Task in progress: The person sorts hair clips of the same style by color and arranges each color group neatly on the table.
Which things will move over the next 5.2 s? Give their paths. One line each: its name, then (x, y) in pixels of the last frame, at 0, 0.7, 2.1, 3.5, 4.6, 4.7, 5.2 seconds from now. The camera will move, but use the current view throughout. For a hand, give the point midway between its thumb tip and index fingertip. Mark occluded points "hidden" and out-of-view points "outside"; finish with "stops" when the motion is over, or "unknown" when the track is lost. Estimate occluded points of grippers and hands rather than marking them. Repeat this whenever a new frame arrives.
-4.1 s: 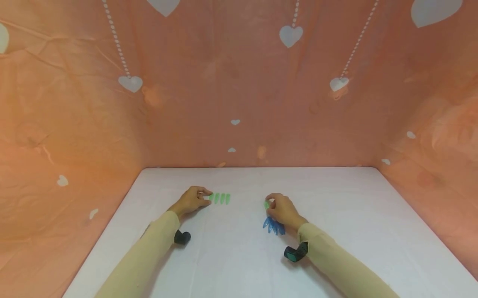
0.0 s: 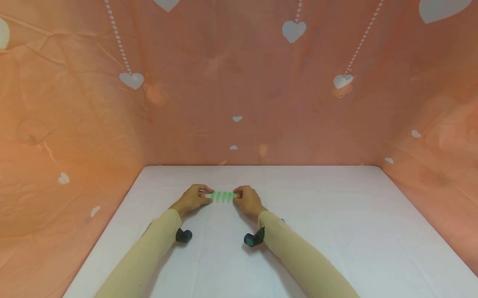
left hand: (210, 197) (209, 197) (210, 196) (210, 194) (241, 208) (245, 210) (265, 217)
right hand: (231, 197) (231, 197) (231, 196) (254, 188) (275, 211) (274, 214) (272, 223)

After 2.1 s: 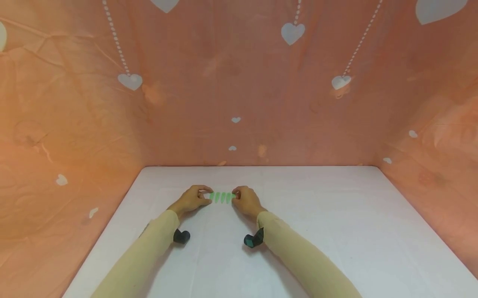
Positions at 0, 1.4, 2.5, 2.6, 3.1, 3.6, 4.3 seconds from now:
left hand: (209, 197) (209, 195) (240, 209) (244, 210) (264, 217) (267, 219) (267, 220)
right hand: (230, 197) (253, 188) (273, 211) (273, 214) (271, 224) stops

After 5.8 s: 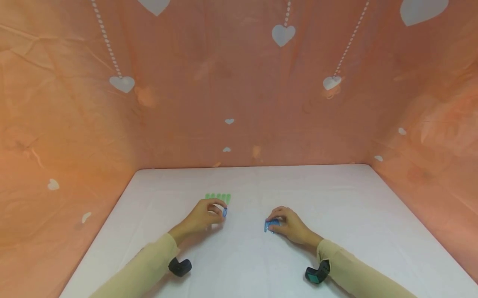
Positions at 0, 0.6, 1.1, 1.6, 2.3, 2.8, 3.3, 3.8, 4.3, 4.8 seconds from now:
blue hair clip: (225, 212) (205, 206) (206, 209) stops
blue hair clip: (266, 225) (266, 225) (266, 225) (266, 225) (267, 223) (265, 222) (262, 220) (257, 218) (235, 212) (214, 209)
left hand: (222, 214) (203, 207) (203, 212) stops
right hand: (265, 225) (265, 225) (265, 225) (264, 226) (263, 221) (260, 221) (258, 221) (253, 219) (232, 211) (211, 210)

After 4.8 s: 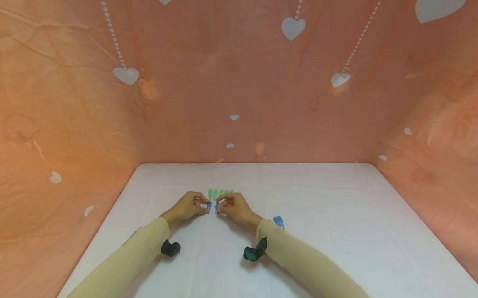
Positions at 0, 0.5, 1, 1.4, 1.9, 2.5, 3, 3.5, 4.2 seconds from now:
right hand: (214, 206) (212, 208) (211, 208) (211, 207) (212, 208) (212, 208) (213, 202) (230, 191) (249, 195)

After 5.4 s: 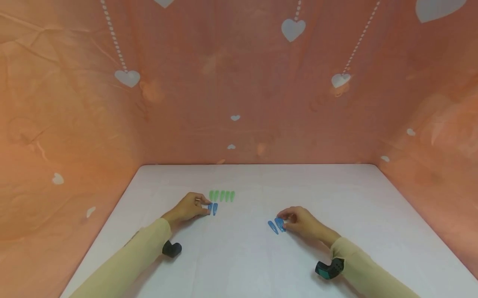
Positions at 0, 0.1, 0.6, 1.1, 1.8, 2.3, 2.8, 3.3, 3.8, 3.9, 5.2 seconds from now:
blue hair clip: (282, 223) (282, 223) (282, 222) (283, 216) (263, 213) (243, 213) (226, 210) (220, 207) stops
right hand: (277, 222) (277, 222) (277, 222) (277, 214) (258, 211) (238, 212) (222, 208) (216, 205) (218, 207) (218, 207) (216, 210)

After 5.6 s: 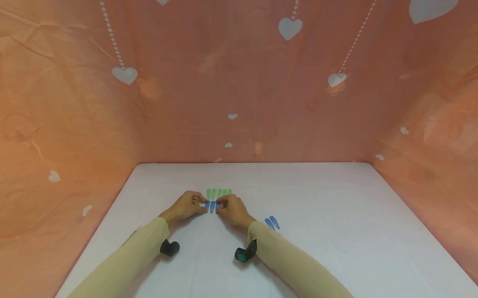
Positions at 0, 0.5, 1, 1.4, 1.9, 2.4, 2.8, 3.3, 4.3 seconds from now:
right hand: (214, 208) (213, 205) (223, 202) (233, 205) (249, 209) (262, 212) (269, 213) (273, 217) (271, 220)

